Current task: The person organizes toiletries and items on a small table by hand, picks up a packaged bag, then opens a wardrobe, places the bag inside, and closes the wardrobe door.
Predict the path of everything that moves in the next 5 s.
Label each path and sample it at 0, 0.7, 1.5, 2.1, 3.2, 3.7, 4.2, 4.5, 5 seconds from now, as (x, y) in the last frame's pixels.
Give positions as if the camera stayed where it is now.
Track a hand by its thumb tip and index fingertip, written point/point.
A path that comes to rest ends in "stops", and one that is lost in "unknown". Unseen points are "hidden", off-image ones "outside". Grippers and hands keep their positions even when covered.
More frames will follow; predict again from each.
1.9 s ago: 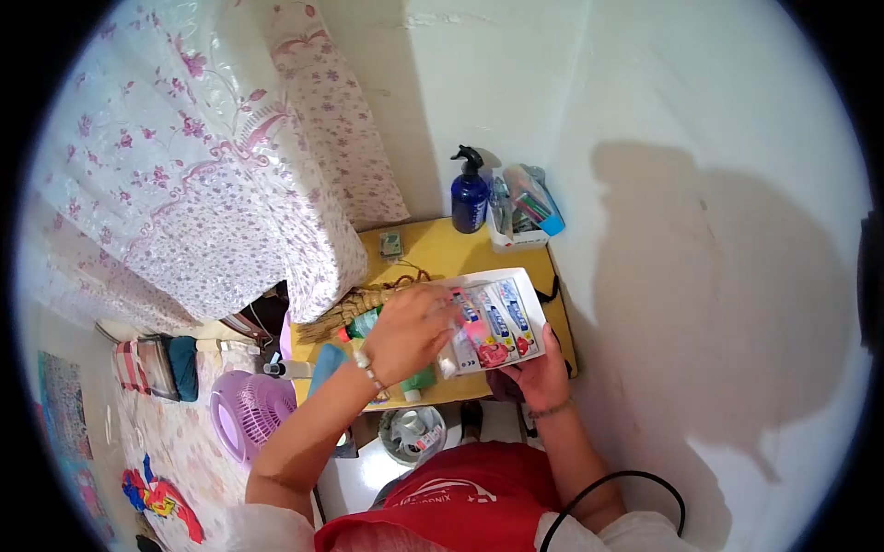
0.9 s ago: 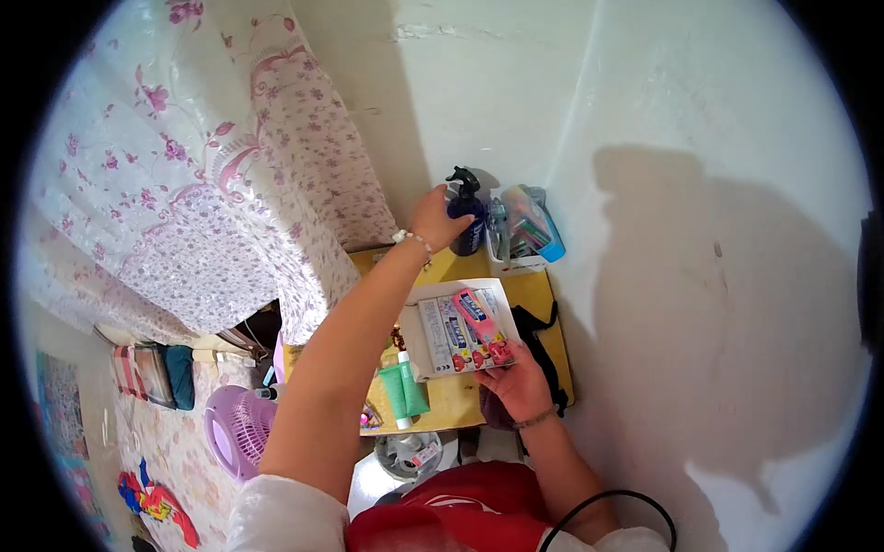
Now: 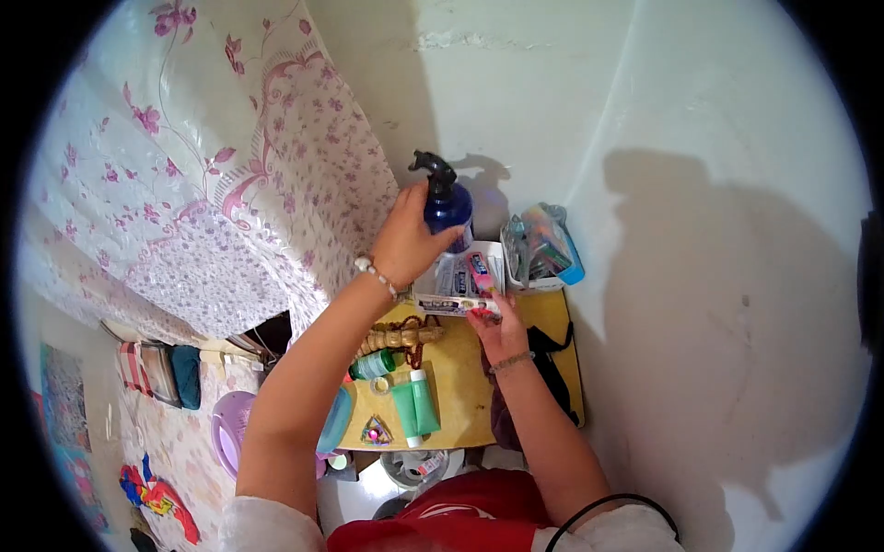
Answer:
blue trigger spray bottle: (446, 208) (464, 226) (466, 233) stops
small pale green packet: (396, 281) (396, 281) (413, 275) (428, 270) (473, 282) hidden hidden hidden hidden
straw hand brush: (387, 337) (387, 337) (387, 337) (387, 337) (368, 334) (172, 465) (221, 541) outside (250, 548)
green bottle with red cap: (373, 364) (373, 364) (373, 364) (373, 364) (373, 364) (364, 371) (355, 377) (369, 372) (489, 333)
left hand: (458, 232)/(428, 188) (468, 248)/(444, 207) (425, 269)/(417, 247) (429, 287)/(412, 258) (375, 341)/(379, 320) (274, 418)/(256, 378) (279, 531)/(261, 506) (285, 540)/(266, 519) (302, 525)/(283, 497)
right hand: (497, 298)/(496, 290) (499, 301)/(495, 297) (500, 370)/(509, 345) (501, 370)/(510, 344) (502, 370)/(509, 345) (500, 371)/(505, 347) (378, 387)/(362, 363) (371, 389)/(361, 357) (489, 357)/(492, 321)

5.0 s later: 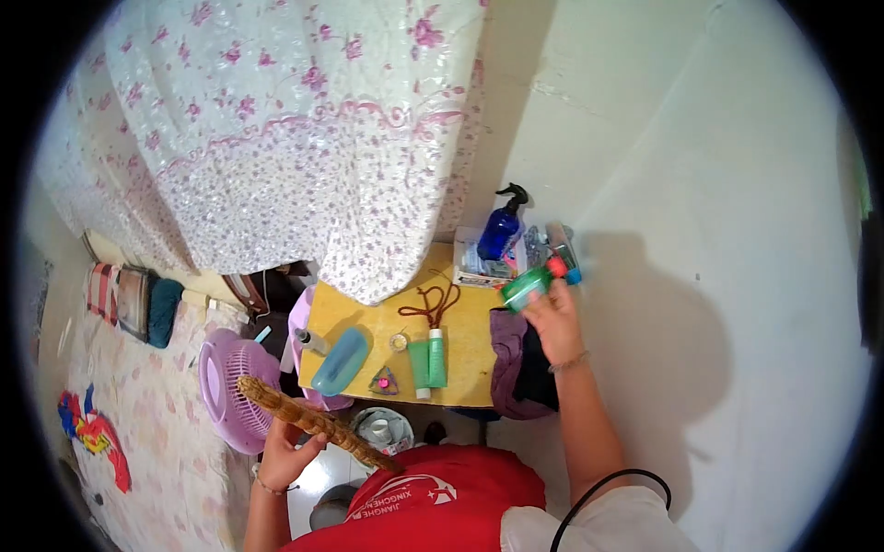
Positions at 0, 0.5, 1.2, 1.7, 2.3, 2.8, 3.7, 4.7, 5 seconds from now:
straw hand brush: (315, 422) (329, 415) (328, 407) (326, 406) (319, 402) (306, 413) (324, 414) (331, 401) (333, 396)
green bottle with red cap: (530, 284) (586, 228) (568, 217) stops
pair of green tubes: (428, 363) (428, 363) (428, 363) (428, 363) (428, 363) (446, 350) (457, 311) (390, 341) (391, 340)
left hand: (326, 439)/(312, 406) (330, 441)/(316, 410) (330, 439)/(315, 409) (331, 439)/(317, 410) (333, 436)/(318, 405) (325, 443)/(310, 414) (341, 441)/(327, 410) (386, 410)/(369, 381) (386, 407)/(370, 378)
right hand: (536, 293)/(537, 273) (578, 234)/(598, 219) (567, 226)/(578, 210) (577, 218)/(587, 200) (460, 314)/(474, 286) (446, 369)/(452, 338) (460, 301)/(446, 306) (366, 367)/(374, 347) (369, 366)/(376, 346)

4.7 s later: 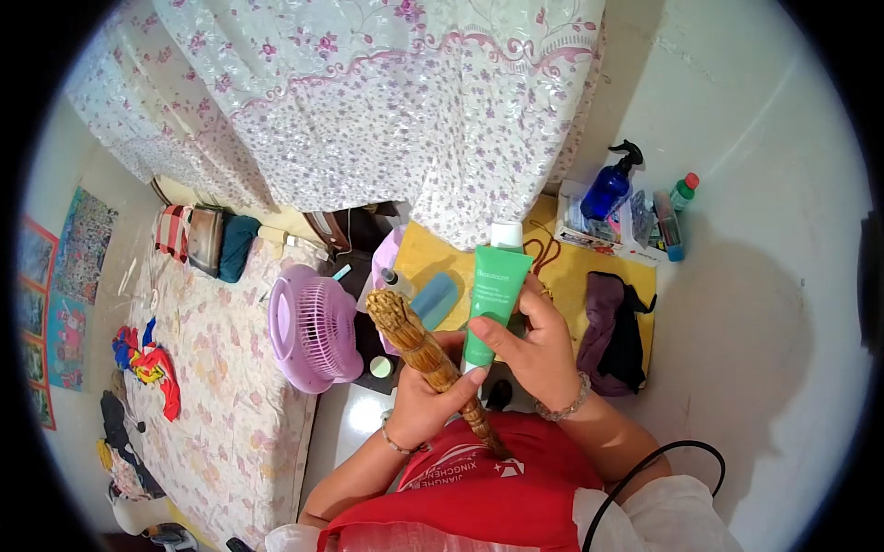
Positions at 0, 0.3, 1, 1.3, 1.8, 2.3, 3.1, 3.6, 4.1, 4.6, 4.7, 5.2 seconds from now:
straw hand brush: (434, 367) (435, 363) (452, 355) (439, 332) (397, 352) (388, 350) (380, 358) (360, 375) (353, 379) (339, 388) (336, 392) (344, 385)
pair of green tubes: (495, 294) (496, 293) (511, 353) (558, 265) (569, 209) stops
small tape roll: (484, 291) (484, 291) (484, 291) (484, 291) (484, 291) (484, 291) (484, 291) (472, 287) (448, 301) (562, 255) (586, 243) (604, 220)
left hand: (481, 373)/(465, 337) (482, 370)/(468, 335) (491, 377)/(491, 341) (474, 333)/(459, 298) (433, 350)/(417, 322) (424, 345)/(410, 320) (411, 351)/(399, 329) (388, 366)/(375, 345) (384, 372)/(373, 350) (366, 381)/(354, 360) (363, 384)/(352, 364) (370, 376)/(358, 357)
right hand: (471, 324)/(481, 300) (474, 323)/(484, 299) (523, 400)/(521, 366) (555, 283)/(562, 260) (544, 250)/(537, 229) (574, 229)/(574, 223) (590, 221)/(589, 208) (472, 299)/(464, 278) (459, 320)/(448, 280) (570, 247)/(567, 240) (589, 237)/(589, 236) (572, 243)/(574, 232)

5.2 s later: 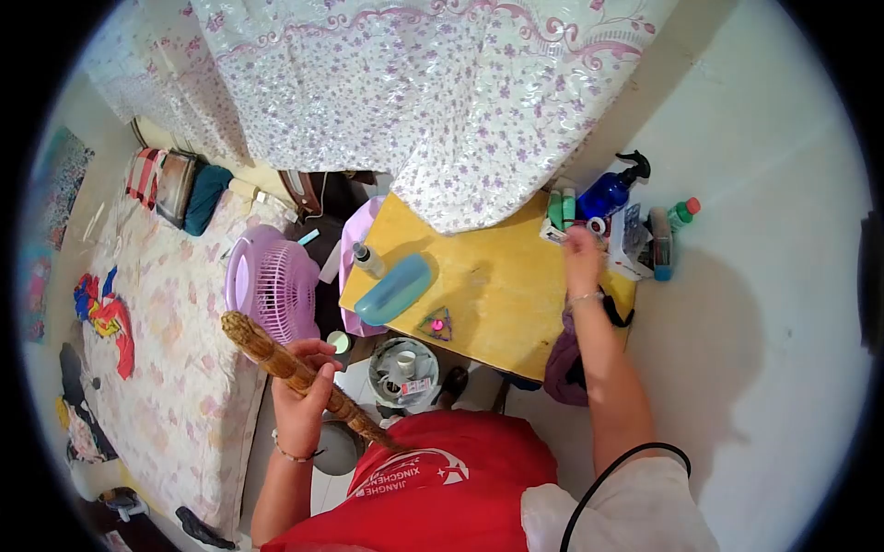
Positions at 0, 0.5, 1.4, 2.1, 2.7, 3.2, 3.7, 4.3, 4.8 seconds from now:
straw hand brush: (301, 377) (295, 372) (330, 283) (335, 256) (275, 388) (269, 405) (277, 396) (274, 406) (274, 415)
small clear spray bottle: (369, 261) (369, 261) (369, 261) (369, 261) (369, 261) (369, 261) (369, 261) (369, 261) (450, 248)
left hand: (330, 369)/(319, 346) (324, 364)/(311, 343) (337, 267)/(328, 256) (348, 256)/(333, 247) (280, 377)/(268, 367) (273, 392)/(263, 383) (283, 384)/(271, 371) (281, 397)/(268, 384) (280, 397)/(270, 386)
right hand: (559, 245)/(563, 234) (448, 275)/(454, 259) (478, 298)/(478, 285) (423, 291)/(428, 274) (347, 256)/(341, 241) (352, 259)/(345, 243) (349, 300)/(349, 275) (360, 305)/(376, 273) (439, 255)/(457, 236)

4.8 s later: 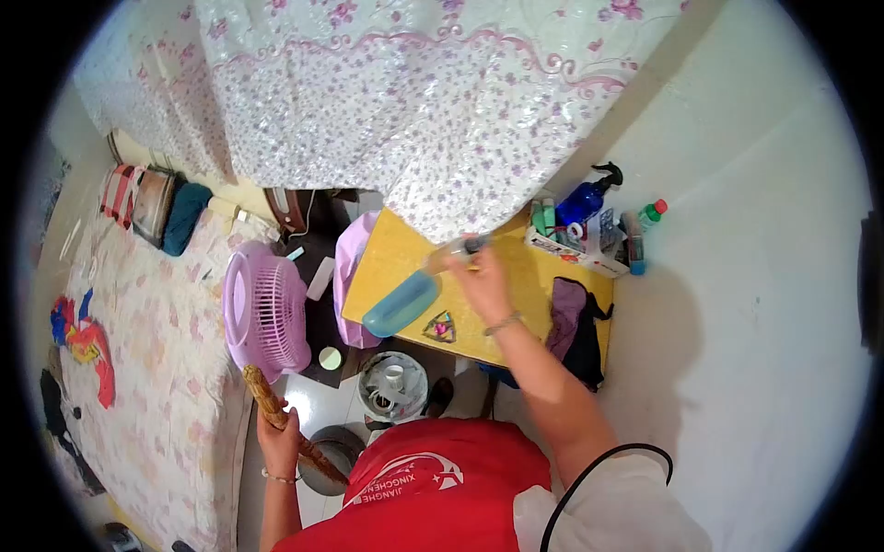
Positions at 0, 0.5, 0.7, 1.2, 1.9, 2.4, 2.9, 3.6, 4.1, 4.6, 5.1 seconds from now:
straw hand brush: (287, 429) (317, 413) (317, 418) (321, 409) (335, 395) (341, 396) (414, 370) (520, 275) (484, 220) (431, 161) (435, 221)
small clear spray bottle: (456, 254) (567, 196) (556, 190) (551, 181) stops
blue oblong plastic case: (402, 304) (402, 304) (402, 304) (402, 304) (615, 215) (645, 223) stops
purple and black cloth: (576, 333) (576, 333) (576, 333) (576, 333) (576, 333) (576, 333) (576, 331) (584, 326) (584, 320) (495, 246) (493, 234)
white floral curtain: (387, 97) (387, 97) (387, 97) (387, 97) (387, 97) (387, 97) (387, 97) (387, 97) (420, 47) (404, 77) (407, 80)
left hand: (292, 410)/(281, 400) (325, 398)/(312, 387) (327, 403)/(312, 394) (329, 398)/(314, 387) (346, 381)/(334, 367) (353, 385)/(340, 370) (415, 378)/(423, 347) (536, 278)/(524, 260) (500, 217)/(498, 179) (441, 171)/(442, 145) (447, 218)/(440, 202)
right hand: (448, 260)/(461, 243) (560, 198)/(574, 195) (552, 191)/(572, 182) (465, 264)/(463, 252) (615, 241)/(640, 224) (648, 240)/(663, 223) (557, 336)/(573, 317) (565, 314)/(580, 299) (557, 314)/(571, 297) (463, 237)/(468, 218) (454, 215)/(460, 198)

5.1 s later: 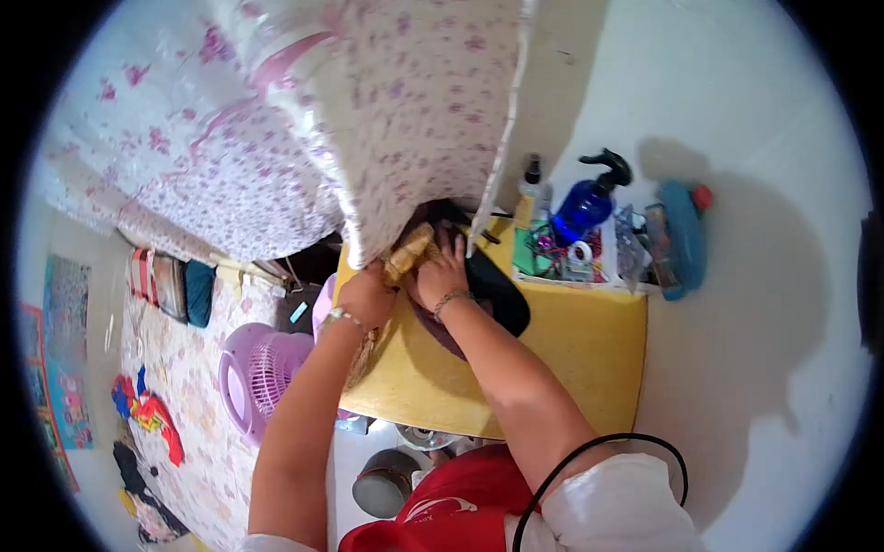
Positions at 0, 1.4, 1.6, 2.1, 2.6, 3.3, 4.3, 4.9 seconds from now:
straw hand brush: (381, 294) (383, 434) (403, 457) (335, 501) (331, 503) hidden (287, 499) (333, 492)
purple and black cloth: (466, 283) (417, 326) (386, 378) (602, 392) (398, 383) (381, 377) (453, 382) (529, 381)
white floral curtain: (304, 124) (277, 217) stops
left hand: (393, 288)/(384, 265) (401, 447)/(388, 406) (416, 464)/(411, 428) (349, 509)/(342, 483) (339, 512)/(331, 488) unknown
right hand: (409, 273)/(417, 244) (339, 334)/(338, 295) (358, 414)/(344, 386) (588, 384)/(615, 367) (362, 388)/(373, 359) (348, 288)/(367, 243) (480, 408)/(471, 377) (494, 375)/(522, 352)

